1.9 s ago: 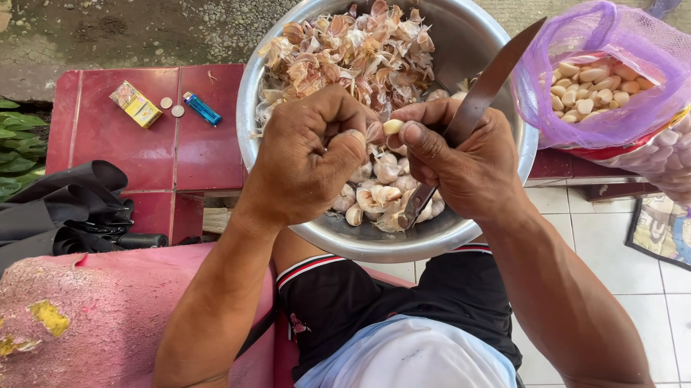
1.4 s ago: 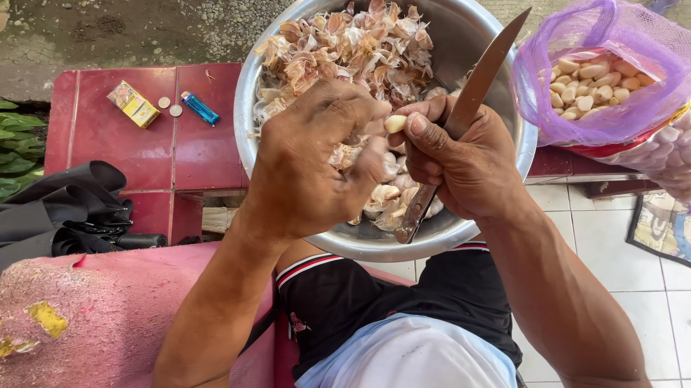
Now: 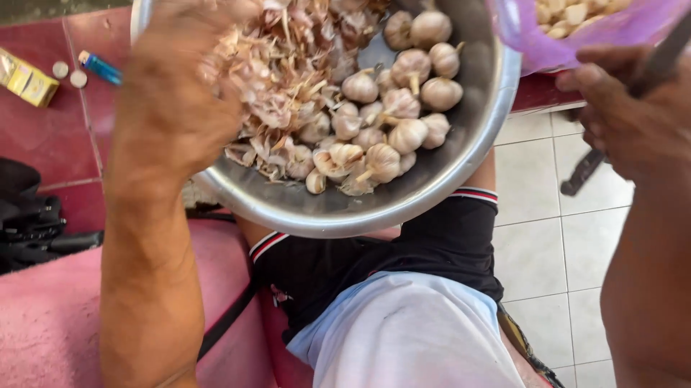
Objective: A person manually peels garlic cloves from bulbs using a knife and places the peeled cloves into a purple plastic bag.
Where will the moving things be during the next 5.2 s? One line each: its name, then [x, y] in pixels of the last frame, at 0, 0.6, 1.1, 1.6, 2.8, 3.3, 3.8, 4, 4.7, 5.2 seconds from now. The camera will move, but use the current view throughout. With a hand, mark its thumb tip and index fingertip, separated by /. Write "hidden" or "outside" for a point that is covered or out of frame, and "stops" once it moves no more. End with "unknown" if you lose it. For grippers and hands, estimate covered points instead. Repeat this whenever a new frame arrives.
kitchen knife: [635, 95] [599, 154] [433, 120] [448, 108] [400, 146] [391, 141] [381, 137] [378, 121] [394, 158] [383, 164]
slender garlic clove: hidden hidden [353, 89] [360, 105] [346, 104] [354, 112] [365, 120] [369, 110] [346, 109] [347, 132]
left hand: [220, 63]/[251, 16] [339, 151]/[353, 149] [349, 98]/[358, 71] [359, 134]/[373, 85] [343, 128]/[351, 79] [351, 128]/[358, 88] [353, 141]/[348, 96] [356, 140]/[346, 115] [338, 141]/[336, 88] [351, 162]/[344, 108]
right hand: [579, 65]/[579, 54] [547, 142]/[539, 125] [367, 142]/[377, 76] [361, 127]/[367, 103] [391, 165]/[373, 91] [386, 157]/[380, 107] [372, 154]/[374, 121] [371, 137]/[399, 145] [386, 181]/[362, 98] [376, 181]/[371, 146]

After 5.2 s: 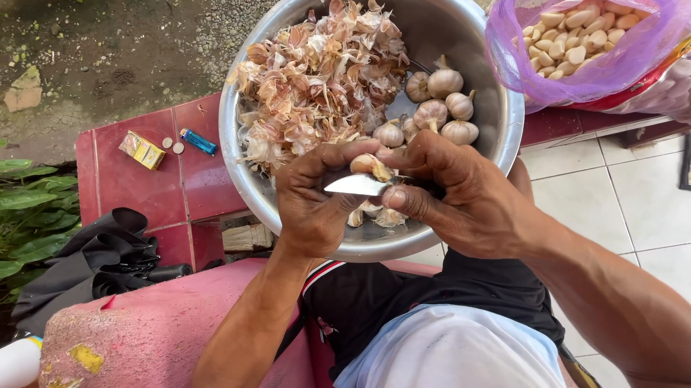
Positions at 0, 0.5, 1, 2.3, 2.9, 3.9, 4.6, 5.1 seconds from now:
kitchen knife: [397, 186] [392, 194] [422, 193] [420, 138] [413, 151] [422, 151] [431, 149] [459, 145]
slender garlic clove: [370, 166] [372, 183] [368, 179] [361, 147] [371, 161] [376, 161] [386, 163] [395, 143]
left hand: [374, 187]/[368, 149] [362, 199]/[381, 171] [354, 196]/[365, 171] [367, 162]/[354, 163] [331, 163]/[351, 171] [347, 151]/[355, 158] [330, 134]/[340, 126] [367, 159]/[365, 166]
right hand: [392, 199]/[388, 174] [391, 214]/[390, 209] [408, 181]/[405, 175] [376, 142]/[380, 142] [386, 153]/[383, 143] [388, 158]/[391, 148] [395, 160]/[396, 149] [401, 149]/[421, 144]

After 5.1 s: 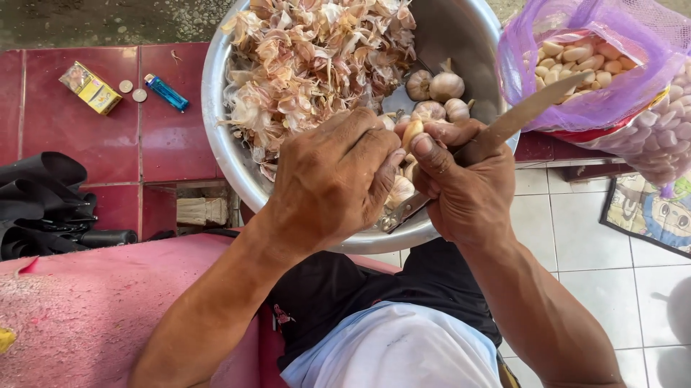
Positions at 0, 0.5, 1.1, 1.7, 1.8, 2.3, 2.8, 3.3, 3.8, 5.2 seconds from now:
kitchen knife: [478, 149] [480, 158] [473, 160] [470, 155] [469, 154] [452, 158] [459, 156] [467, 158] [482, 143] [475, 153]
slender garlic clove: [412, 135] [404, 149] [407, 151] [410, 138] [410, 138] [402, 145] [401, 150] [406, 167] [412, 149] [423, 147]
left hand: [401, 144]/[389, 152] [388, 155]/[375, 163] [405, 154]/[402, 135] [400, 157]/[398, 142] [398, 151]/[396, 150] [382, 159]/[379, 159] [367, 125]/[372, 121] [379, 161]/[379, 166] [406, 160]/[398, 136] [410, 156]/[412, 155]
right hand: [418, 142]/[439, 141] [413, 156]/[430, 153] [413, 160]/[411, 146] [414, 152]/[427, 141] [414, 151]/[428, 142] [410, 161]/[416, 147] [405, 168]/[406, 146] [408, 178]/[407, 158] [422, 154]/[426, 142] [433, 155]/[444, 146]

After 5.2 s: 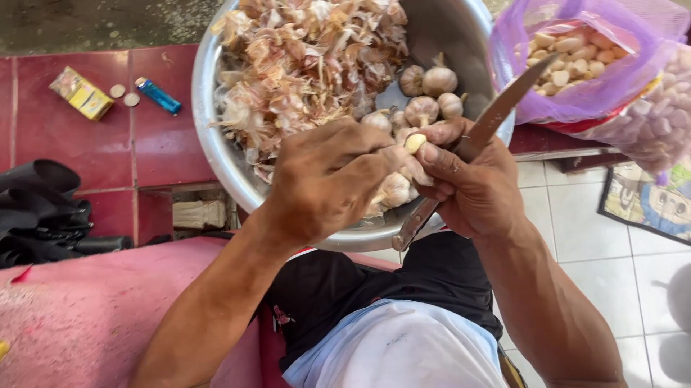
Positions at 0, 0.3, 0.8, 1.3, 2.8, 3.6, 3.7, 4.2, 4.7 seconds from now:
kitchen knife: [468, 149] [561, 125] [466, 132] [439, 145] [432, 165] [436, 160] [439, 160] [445, 156] [446, 156]
slender garlic clove: [416, 143] [503, 106] hidden hidden hidden hidden hidden hidden hidden
plump garlic clove: hidden hidden [367, 129] [382, 131] [400, 144] [389, 153] [392, 149] [402, 137] [399, 136]
left hand: [401, 153]/[403, 152] [345, 120]/[337, 118] [374, 147]/[368, 124] [376, 130]/[374, 119] [387, 169]/[390, 154] [361, 118]/[363, 107] [356, 115]/[371, 110] [382, 139]/[372, 145] [378, 148]/[385, 131]
right hand: [426, 152]/[437, 142] [507, 108]/[518, 104] [414, 134]/[418, 120] [400, 137]/[398, 128] [408, 143]/[415, 161] [401, 155]/[399, 137] [404, 152]/[399, 131] [406, 140]/[406, 130] [405, 141]/[412, 132]

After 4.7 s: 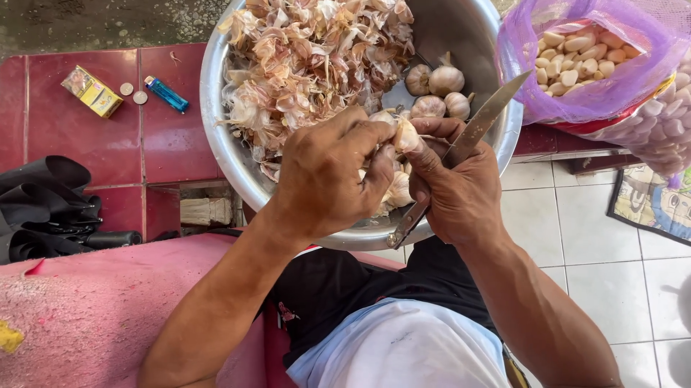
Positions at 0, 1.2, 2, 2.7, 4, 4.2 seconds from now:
kitchen knife: [453, 155] [455, 157] [463, 159] [471, 154] [616, 104] [634, 138]
plump garlic clove: [406, 136] [407, 151] [402, 148] [425, 136] [570, 73] hidden
left hand: [386, 147]/[392, 130] [394, 140]/[386, 145] [391, 141]/[391, 150] [391, 147]/[388, 137] [359, 106]/[344, 125] [336, 114]/[352, 97]
right hand: [413, 141]/[419, 131] [424, 144]/[410, 139] [420, 151]/[408, 129] [446, 129]/[429, 117] [565, 74]/[570, 67] [592, 49]/[598, 51]

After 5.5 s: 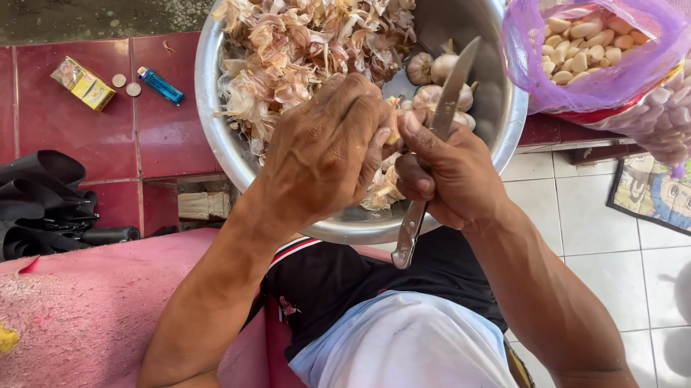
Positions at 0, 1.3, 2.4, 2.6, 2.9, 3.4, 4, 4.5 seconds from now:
kitchen knife: [432, 149] [471, 143] [465, 139] [469, 138] [467, 139] [490, 136] [629, 162] [601, 222]
brown-skinned garlic clove: [391, 127] [402, 132] [401, 127] [400, 133] [402, 134] [436, 122] hidden hidden
left hand: [378, 120]/[379, 127] [388, 122]/[394, 120] [385, 116]/[374, 100] [383, 118]/[379, 113] [379, 116]/[365, 103] [364, 101]/[366, 106] [317, 109]/[344, 86] [355, 182]/[362, 171]
right hand: [403, 120]/[413, 138] [405, 145]/[415, 117] [416, 136]/[415, 115] [413, 135]/[409, 122] [416, 137]/[414, 117] [452, 130]/[450, 110] [614, 79]/[597, 87] [595, 166]/[587, 150]

